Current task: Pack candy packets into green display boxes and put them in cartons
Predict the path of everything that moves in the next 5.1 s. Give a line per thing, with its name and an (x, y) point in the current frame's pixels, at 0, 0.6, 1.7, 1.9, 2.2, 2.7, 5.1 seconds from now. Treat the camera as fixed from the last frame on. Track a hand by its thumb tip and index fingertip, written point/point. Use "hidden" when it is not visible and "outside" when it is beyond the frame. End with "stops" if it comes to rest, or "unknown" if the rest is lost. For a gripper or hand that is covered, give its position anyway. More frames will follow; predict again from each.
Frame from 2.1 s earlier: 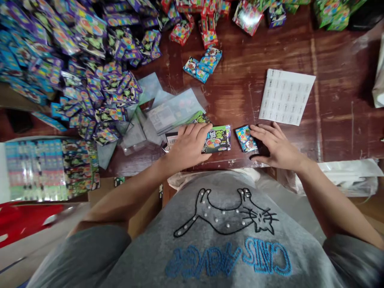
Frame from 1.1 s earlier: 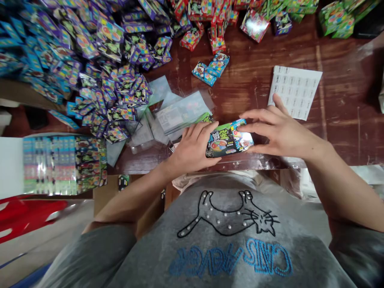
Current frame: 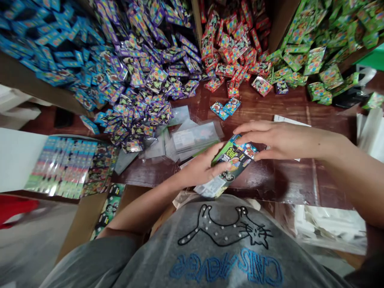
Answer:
clear candy bag with black and green card: (225, 168) (229, 171) (226, 177) (227, 179) (227, 181) (222, 186) (26, 136)
left hand: (233, 169)/(231, 145) (233, 165)/(222, 144) (224, 154)/(224, 150) (227, 153)/(224, 152) (228, 154)/(226, 155) (225, 159)/(226, 157) (56, 157)/(33, 140)
right hand: (253, 155)/(233, 147) (241, 160)/(235, 150) (241, 163)/(242, 154) (239, 157)/(241, 157) (240, 156)/(242, 159) (214, 174)/(218, 163) unknown

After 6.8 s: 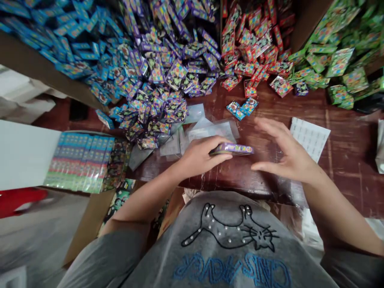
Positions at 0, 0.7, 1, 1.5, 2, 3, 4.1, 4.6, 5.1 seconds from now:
clear candy bag with black and green card: (228, 150) (228, 162) (229, 160) (224, 158) (221, 168) (232, 179) (229, 167) stops
purple candy packet: (239, 149) (229, 165) (231, 161) hidden hidden hidden (237, 162) (240, 164) (242, 165)
left hand: (231, 153)/(232, 144) (225, 158)/(235, 158) (228, 158)/(235, 156) (233, 141)/(227, 134) (233, 167)/(227, 158) (235, 181)/(235, 163) (229, 174)/(231, 146) (232, 172)/(235, 147) (233, 175)/(235, 149)
right hand: (250, 167)/(253, 123) (243, 162)/(242, 164) (247, 159)/(246, 162) (232, 166)/(239, 165) (246, 160)/(246, 147) (246, 177)/(238, 173) (247, 166)/(242, 161) (243, 164)/(240, 165) (246, 165)/(244, 166)

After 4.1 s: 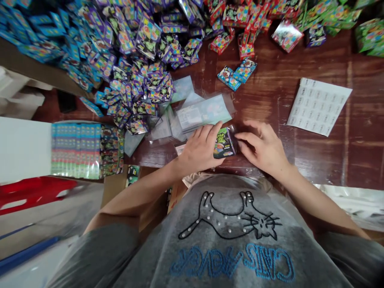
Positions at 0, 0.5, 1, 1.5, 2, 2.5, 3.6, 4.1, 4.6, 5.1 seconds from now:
clear candy bag with black and green card: (217, 144) (220, 143) (219, 144) (213, 142) (216, 144) (215, 147) (220, 145) (222, 149) (212, 139) (208, 142)
purple candy packet: (232, 140) (235, 142) (238, 143) (236, 138) (243, 129) (242, 130) stops
left hand: (223, 154)/(223, 122) (227, 151)/(228, 123) (228, 154)/(228, 125) (219, 152)/(216, 126) (223, 155)/(218, 126) (219, 156)/(225, 136) (223, 155)/(224, 127) (226, 158)/(229, 132) (215, 150)/(216, 123) (214, 155)/(210, 123)
right hand: (241, 143)/(235, 138) (236, 141)/(234, 142) (239, 142)/(239, 144) (240, 138)/(242, 140) (233, 143)/(232, 137) (220, 159)/(233, 167) (244, 148)/(236, 150) (236, 154)/(226, 155) (276, 137)/(266, 137) (250, 144)/(239, 117)

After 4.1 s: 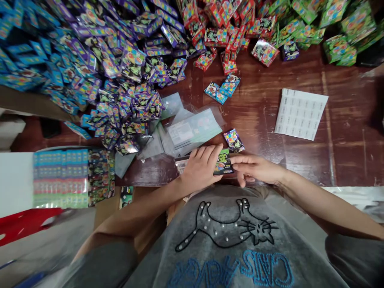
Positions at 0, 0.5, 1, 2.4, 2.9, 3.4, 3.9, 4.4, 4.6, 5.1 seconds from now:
clear candy bag with black and green card: (216, 162) (204, 153) (201, 156) (201, 162) (209, 164) (204, 160) (209, 161) (231, 158) (227, 166) (227, 163)
purple candy packet: (233, 141) (233, 141) (232, 144) (223, 143) (222, 162) hidden hidden hidden hidden hidden
blue candy packet: hidden (249, 144) (246, 142) (239, 134) (239, 134) (246, 141) (223, 162) (227, 133) hidden hidden
left hand: (221, 171)/(221, 145) (209, 163)/(207, 137) (209, 168)/(201, 138) (208, 174)/(203, 145) (215, 176)/(211, 145) (211, 171)/(206, 143) (217, 174)/(213, 142) (225, 150)/(214, 127) (224, 155)/(219, 140) (221, 143)/(219, 135)
right hand: (229, 168)/(220, 169) (265, 147)/(257, 147) (242, 155)/(229, 130) (228, 158)/(219, 140) (228, 178)/(220, 158) (245, 154)/(249, 126) (233, 170)/(218, 150) (240, 139)/(238, 127) (237, 149)/(236, 142) (239, 147)/(240, 135)

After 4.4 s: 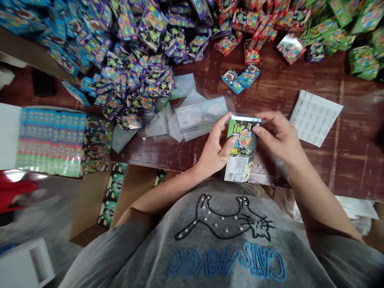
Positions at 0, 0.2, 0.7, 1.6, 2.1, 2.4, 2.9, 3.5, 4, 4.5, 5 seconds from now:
clear candy bag with black and green card: (241, 149) (234, 157) (235, 154) (238, 157) (238, 159) (239, 161) (231, 162) (111, 170) outside outside outside
left hand: (237, 139)/(229, 114) (234, 145)/(230, 130) (233, 133)/(231, 125) (239, 135)/(236, 135) (239, 135)/(238, 136) (241, 136)/(241, 138) (228, 141)/(228, 134) (61, 169)/(74, 144) outside/(15, 136) unknown
right hand: (254, 131)/(254, 118) (248, 142)/(248, 134) (251, 140)/(253, 128) (253, 140)/(251, 134) (255, 129)/(253, 131) (247, 139)/(249, 137) (240, 141)/(237, 136) (116, 136)/(122, 136) (8, 112)/outside outside (9, 120)/(13, 130)

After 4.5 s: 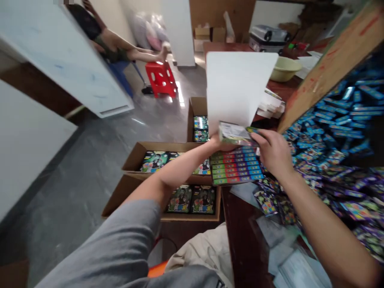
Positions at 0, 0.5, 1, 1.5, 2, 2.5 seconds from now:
clear candy bag with black and green card: (238, 134) (227, 138) hidden hidden hidden hidden
green display box with white-lined lid: (236, 164) (236, 164) (236, 164) (233, 157) (236, 167) (233, 155)
right hand: (259, 144)/(250, 135) (244, 138)/(234, 135) (232, 148)/(235, 135) (224, 159)/(230, 144) (255, 200)/(256, 169) (252, 178)/(245, 161)

